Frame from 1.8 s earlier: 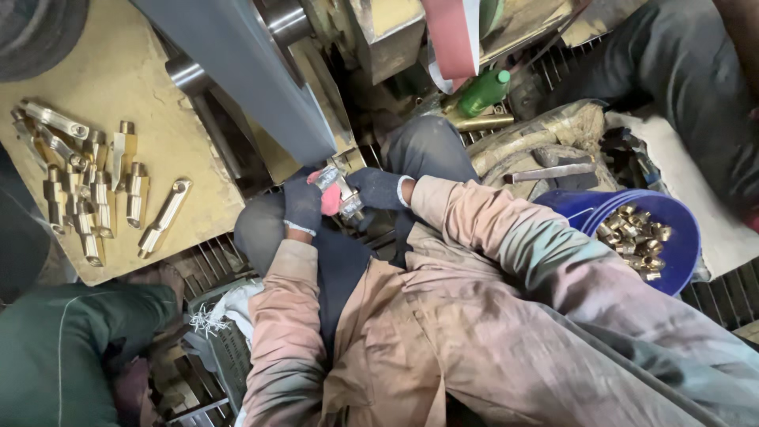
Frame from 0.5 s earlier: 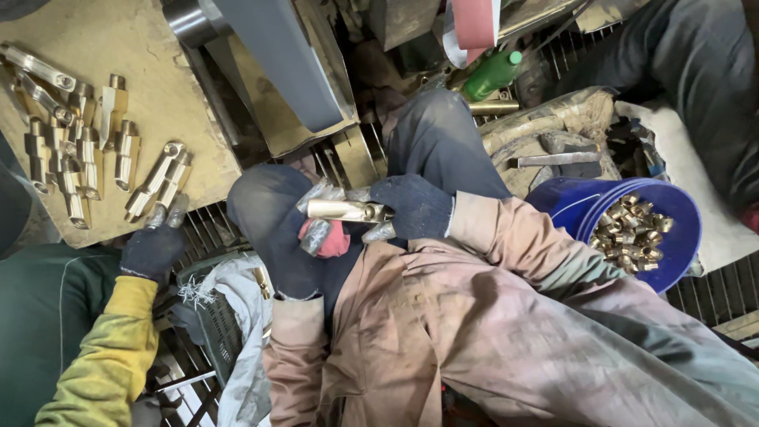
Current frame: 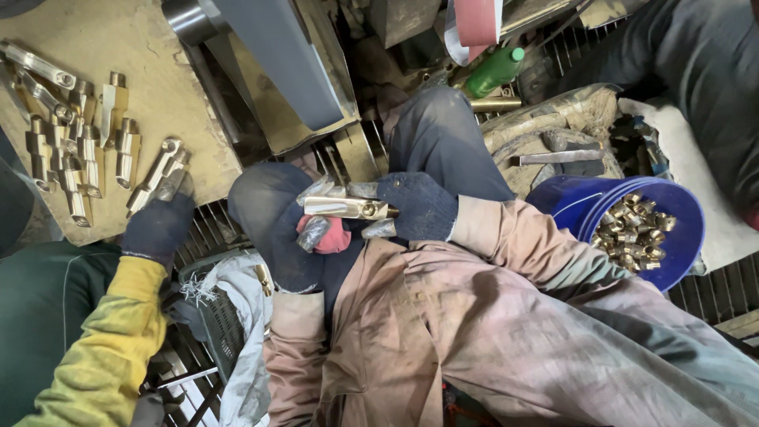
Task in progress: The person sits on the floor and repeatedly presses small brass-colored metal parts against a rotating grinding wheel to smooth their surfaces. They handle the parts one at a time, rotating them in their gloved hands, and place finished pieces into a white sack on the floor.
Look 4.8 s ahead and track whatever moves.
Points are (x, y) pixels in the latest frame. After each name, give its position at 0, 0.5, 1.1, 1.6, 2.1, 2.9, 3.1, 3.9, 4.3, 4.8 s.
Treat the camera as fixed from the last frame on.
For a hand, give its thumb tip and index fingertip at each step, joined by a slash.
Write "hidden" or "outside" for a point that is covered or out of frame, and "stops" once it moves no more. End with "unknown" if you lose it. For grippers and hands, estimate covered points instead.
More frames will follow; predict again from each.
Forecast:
brass metal part: (349, 209) (349, 208) (350, 203) (350, 147) (339, 130) (331, 198) (279, 234) (283, 316) (288, 314) (281, 318)
left hand: (320, 217)/(318, 205) (313, 217)/(317, 202) (301, 214)/(308, 198) (312, 166)/(320, 154) (312, 149)/(320, 141) (269, 190)/(297, 172) (222, 248)/(249, 219) (286, 312)/(290, 315) (303, 307)/(306, 313) (298, 308)/(298, 312)
right hand: (368, 237)/(350, 188) (370, 225)/(351, 184) (374, 215)/(359, 180) (372, 146)/(361, 122) (357, 116)/(350, 106) (368, 196)/(354, 173) (369, 178)/(360, 164) (372, 184)/(367, 170) stops

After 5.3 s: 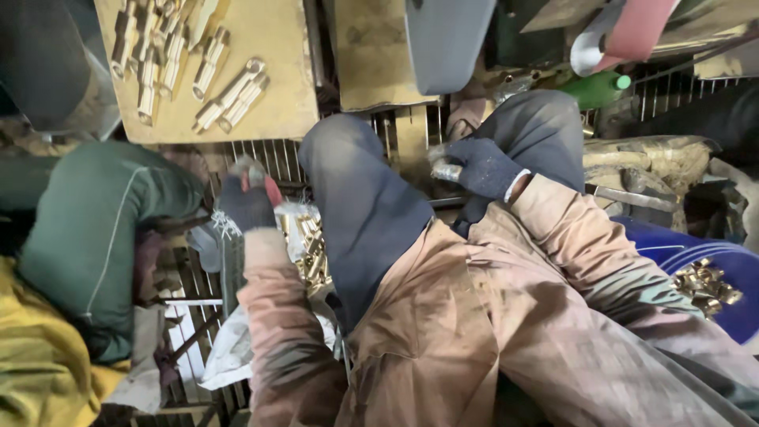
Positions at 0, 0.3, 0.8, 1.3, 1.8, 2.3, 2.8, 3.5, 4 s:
brass metal part: (243, 103) (254, 93) (256, 92) (231, 130) (419, 177) (468, 138) (443, 105) (442, 98) (445, 108)
left hand: (259, 174)/(250, 165) (250, 111)/(250, 102) (256, 103)/(250, 96) (237, 137)/(226, 125) (410, 189)/(412, 166) (413, 159)/(411, 141) (398, 120)/(396, 123) (399, 116)/(404, 110) (390, 123)/(396, 119)
right hand: (439, 171)/(434, 154) (435, 171)/(433, 157) (431, 171)/(430, 158) (432, 172)/(429, 157) (440, 203)/(427, 167) (487, 150)/(475, 122) (472, 99)/(465, 84) (467, 83)/(461, 84) (474, 106)/(466, 88)

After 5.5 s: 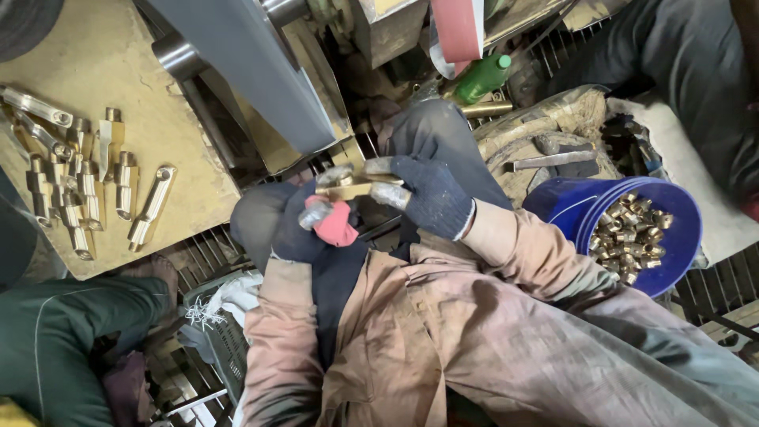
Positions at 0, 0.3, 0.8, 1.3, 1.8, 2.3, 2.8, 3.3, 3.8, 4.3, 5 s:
brass metal part: (356, 189) (336, 183) (321, 157) (314, 161) (318, 164) (371, 194) (379, 236) (352, 182) (335, 147) (338, 147) (349, 179)
left hand: (331, 198)/(334, 191) (314, 198)/(315, 189) (303, 175)/(302, 164) (306, 174)/(300, 163) (313, 179)/(309, 169) (368, 238)/(358, 216) (322, 232)/(320, 214) (312, 202)/(316, 194) (301, 164)/(307, 166) (318, 163)/(322, 162) (331, 190)/(332, 184)
right hand: (376, 191)/(370, 167) (367, 182)/(357, 160) (344, 142)/(341, 139) (338, 134)/(330, 138) (337, 135)/(331, 145) (392, 186)/(366, 181) (391, 221)/(373, 225) (379, 191)/(360, 164) (348, 146)/(338, 129) (344, 153)/(342, 132) (361, 192)/(358, 157)

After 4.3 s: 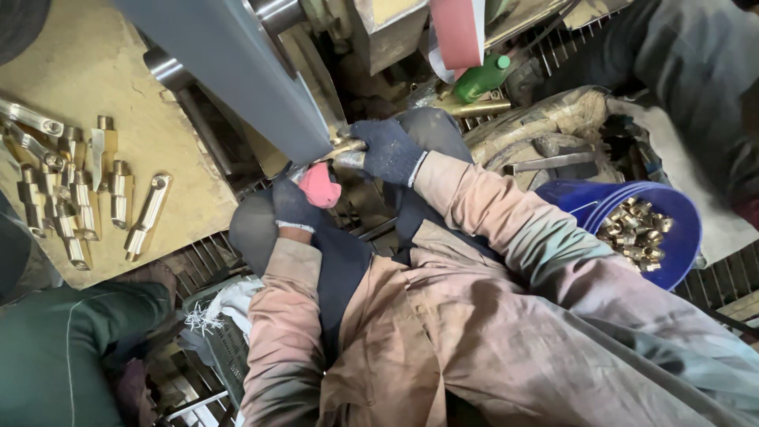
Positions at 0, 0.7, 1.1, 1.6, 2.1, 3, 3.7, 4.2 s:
brass metal part: (336, 152) (348, 185) (306, 190) (299, 175) (303, 172) (365, 226) (353, 208) (329, 155)
left hand: (315, 167)/(320, 166) (329, 196)/(331, 190) (288, 214)/(279, 200) (286, 190)/(278, 181) (293, 184)/(287, 184) (321, 251)/(329, 244) (296, 227)/(318, 229) (291, 173)/(308, 179)
right hand: (342, 159)/(340, 137) (360, 201)/(357, 165) (343, 186)/(328, 175) (327, 158)/(318, 160) (325, 156)/(307, 155) (400, 221)/(375, 190) (382, 211)/(362, 184) (349, 147)/(340, 135)

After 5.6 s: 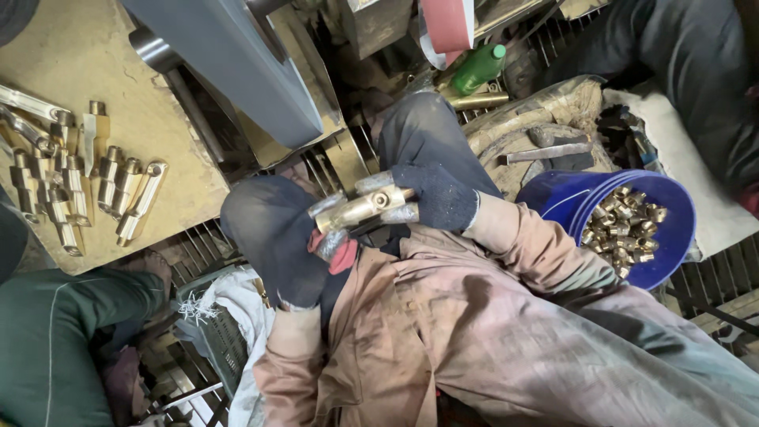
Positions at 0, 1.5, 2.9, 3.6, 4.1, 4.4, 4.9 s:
brass metal part: (362, 209) (336, 142) (337, 137) (338, 136) (333, 136) (354, 163) (381, 220)
left hand: (306, 223)/(317, 214) (337, 173)/(328, 163) (335, 167)/(327, 159) (334, 166)/(328, 159) (326, 164)/(321, 157) (331, 184)/(328, 175) (296, 223)/(301, 210)
right hand: (386, 220)/(366, 186) (351, 142)/(347, 115) (355, 129)/(356, 113) (357, 131)/(362, 122) (343, 132)/(345, 123) (379, 173)/(369, 145) (410, 232)/(387, 195)

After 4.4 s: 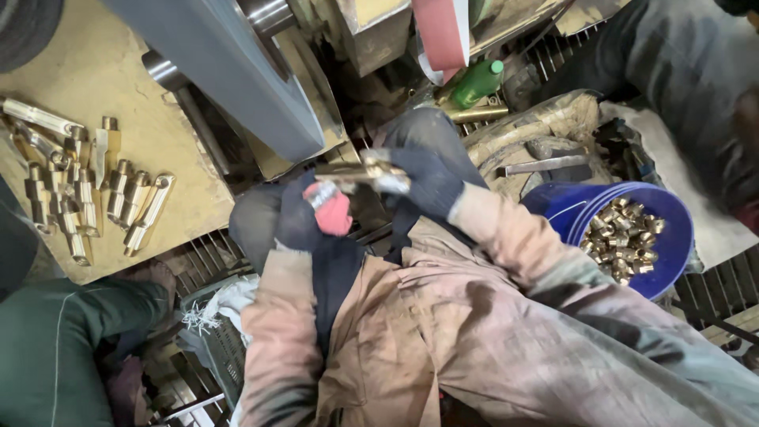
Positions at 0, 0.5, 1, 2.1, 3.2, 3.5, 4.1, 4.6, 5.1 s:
brass metal part: (356, 176) (381, 231) (355, 195) (336, 181) (335, 186) (334, 182) (348, 239) (274, 270) (253, 314)
left hand: (333, 195)/(330, 187) (298, 234)/(303, 222) (303, 213)/(312, 205) (311, 189)/(317, 174) (319, 179)/(313, 175) (322, 177)/(312, 175) (357, 249)/(333, 254) (258, 289)/(259, 276) (243, 320)/(241, 321)
right hand: (379, 185)/(370, 158) (409, 243)/(387, 207) (383, 207)/(365, 172) (362, 204)/(358, 184) (346, 202)/(339, 194) (349, 198)/(340, 189) (360, 253)/(341, 251) (353, 242)/(343, 217) (363, 216)/(349, 200)

